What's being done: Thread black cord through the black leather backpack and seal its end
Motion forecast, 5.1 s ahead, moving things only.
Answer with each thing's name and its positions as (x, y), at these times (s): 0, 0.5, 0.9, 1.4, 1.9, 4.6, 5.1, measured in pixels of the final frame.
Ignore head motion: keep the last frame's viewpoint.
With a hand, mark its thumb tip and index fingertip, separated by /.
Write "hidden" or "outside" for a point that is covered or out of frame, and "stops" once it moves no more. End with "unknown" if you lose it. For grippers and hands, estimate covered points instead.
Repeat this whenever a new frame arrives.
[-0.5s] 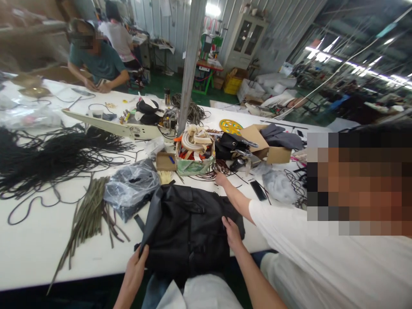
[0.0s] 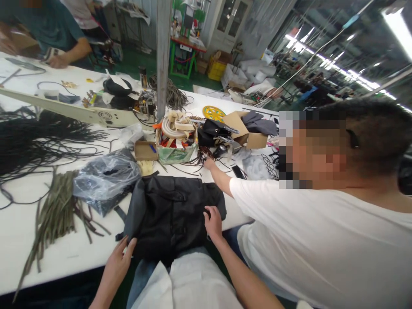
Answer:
left hand: (133, 242)/(133, 242) (134, 244)/(136, 252) (128, 250)/(129, 247) (173, 228)/(170, 217) (193, 230)/(192, 221) unknown
right hand: (204, 213)/(203, 209) (193, 209)/(190, 209) (184, 206)/(182, 206) (184, 225)/(181, 214) (203, 228)/(203, 221) unknown

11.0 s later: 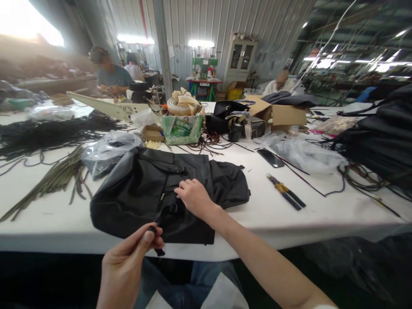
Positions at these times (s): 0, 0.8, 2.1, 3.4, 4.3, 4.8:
small black cord end cap: (153, 229) (167, 170) (186, 165) stops
black backpack cord: (180, 189) (183, 170) (205, 162) (191, 170) stops
left hand: (153, 234)/(151, 225) (171, 170)/(168, 172) (187, 164)/(188, 167) (189, 166)/(187, 169) (190, 166)/(189, 169) (191, 167)/(191, 172)
right hand: (179, 196)/(178, 195) (188, 171)/(181, 170) (203, 160)/(204, 161) (191, 169)/(189, 169) stops

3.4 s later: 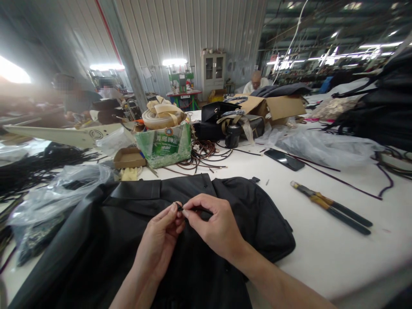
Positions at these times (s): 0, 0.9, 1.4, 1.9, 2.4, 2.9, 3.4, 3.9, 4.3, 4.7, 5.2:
small black cord end cap: (178, 206) (180, 206) (181, 206) (185, 208) (183, 208) (186, 208) (187, 209) (187, 209) (192, 207) (184, 209) (183, 208)
black backpack cord: (187, 211) (188, 210) (190, 211) (193, 211) (190, 212) (193, 211) (191, 215) (199, 212) (205, 210) (195, 212) (191, 211)
small metal pin: (267, 182) (267, 182) (267, 182) (267, 182) (267, 182) (267, 182) (267, 182) (267, 182) (270, 181) (200, 198) (190, 206)
left hand: (180, 206)/(180, 208) (182, 206)/(183, 208) (185, 208)/(187, 212) (185, 205)/(190, 212) (187, 208)/(189, 208) (189, 208)/(190, 207) unknown
right hand: (186, 211)/(182, 213) (186, 210)/(183, 212) (189, 210)/(179, 209) (194, 211)/(188, 214) (192, 212)/(181, 212) (194, 210)/(184, 209) (186, 218)/(180, 210) (273, 170)/(263, 175) (273, 188)/(269, 194) (208, 200)/(203, 200) (195, 205)/(190, 210)

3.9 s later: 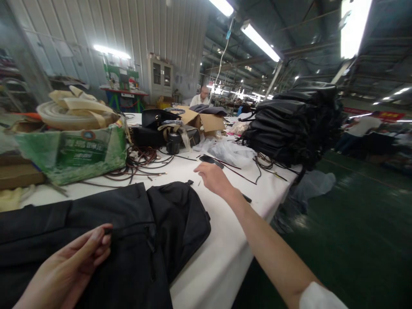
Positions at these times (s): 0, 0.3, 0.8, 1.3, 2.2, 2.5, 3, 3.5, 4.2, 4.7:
small black cord end cap: (107, 230) (109, 226) (96, 233) (95, 231) (96, 232) (93, 233) (93, 231) (95, 232) stops
black backpack cord: (126, 229) (127, 225) (113, 232) (107, 232) (105, 236) (102, 236) (103, 236) (102, 238) (107, 234) (107, 233)
small metal pin: (199, 182) (199, 182) (126, 212) (113, 225) (110, 227) (110, 226) (111, 225) (111, 227) (112, 225) (113, 224)
left hand: (103, 240)/(102, 232) (98, 232)/(108, 230) (94, 231)/(107, 228) (92, 229)/(107, 227) (94, 230)/(106, 233) (91, 228)/(107, 227) (92, 228)/(106, 225) (96, 228)/(107, 230) stops
right hand: (197, 173)/(190, 178) (200, 187)/(196, 193) (129, 213)/(120, 215) (113, 223)/(105, 231) (109, 233)/(99, 239) (109, 231)/(100, 234) (113, 228)/(102, 234) (106, 237)/(100, 243) (119, 218)/(110, 226) (118, 220)/(108, 226)

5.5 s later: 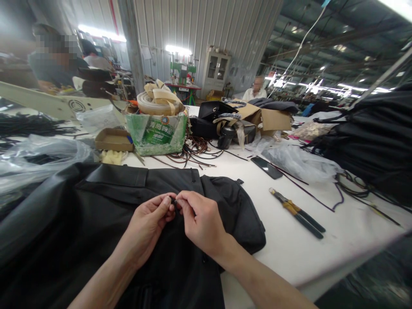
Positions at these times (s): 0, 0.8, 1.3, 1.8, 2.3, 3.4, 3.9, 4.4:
black backpack cord: (177, 206) (177, 204) (177, 204) (181, 209) stops
left hand: (174, 197)/(177, 197) (173, 194)/(174, 196) (174, 195)/(174, 195) (175, 198)/(175, 198) (179, 203)/(174, 199) (177, 208)/(176, 204) stops
right hand: (183, 200)/(175, 204) (186, 199)/(179, 200) (183, 202)/(175, 205) (181, 204)/(176, 214) (180, 204)/(172, 206) (177, 208)/(168, 209) (176, 209)/(172, 215) (179, 206)/(172, 213)

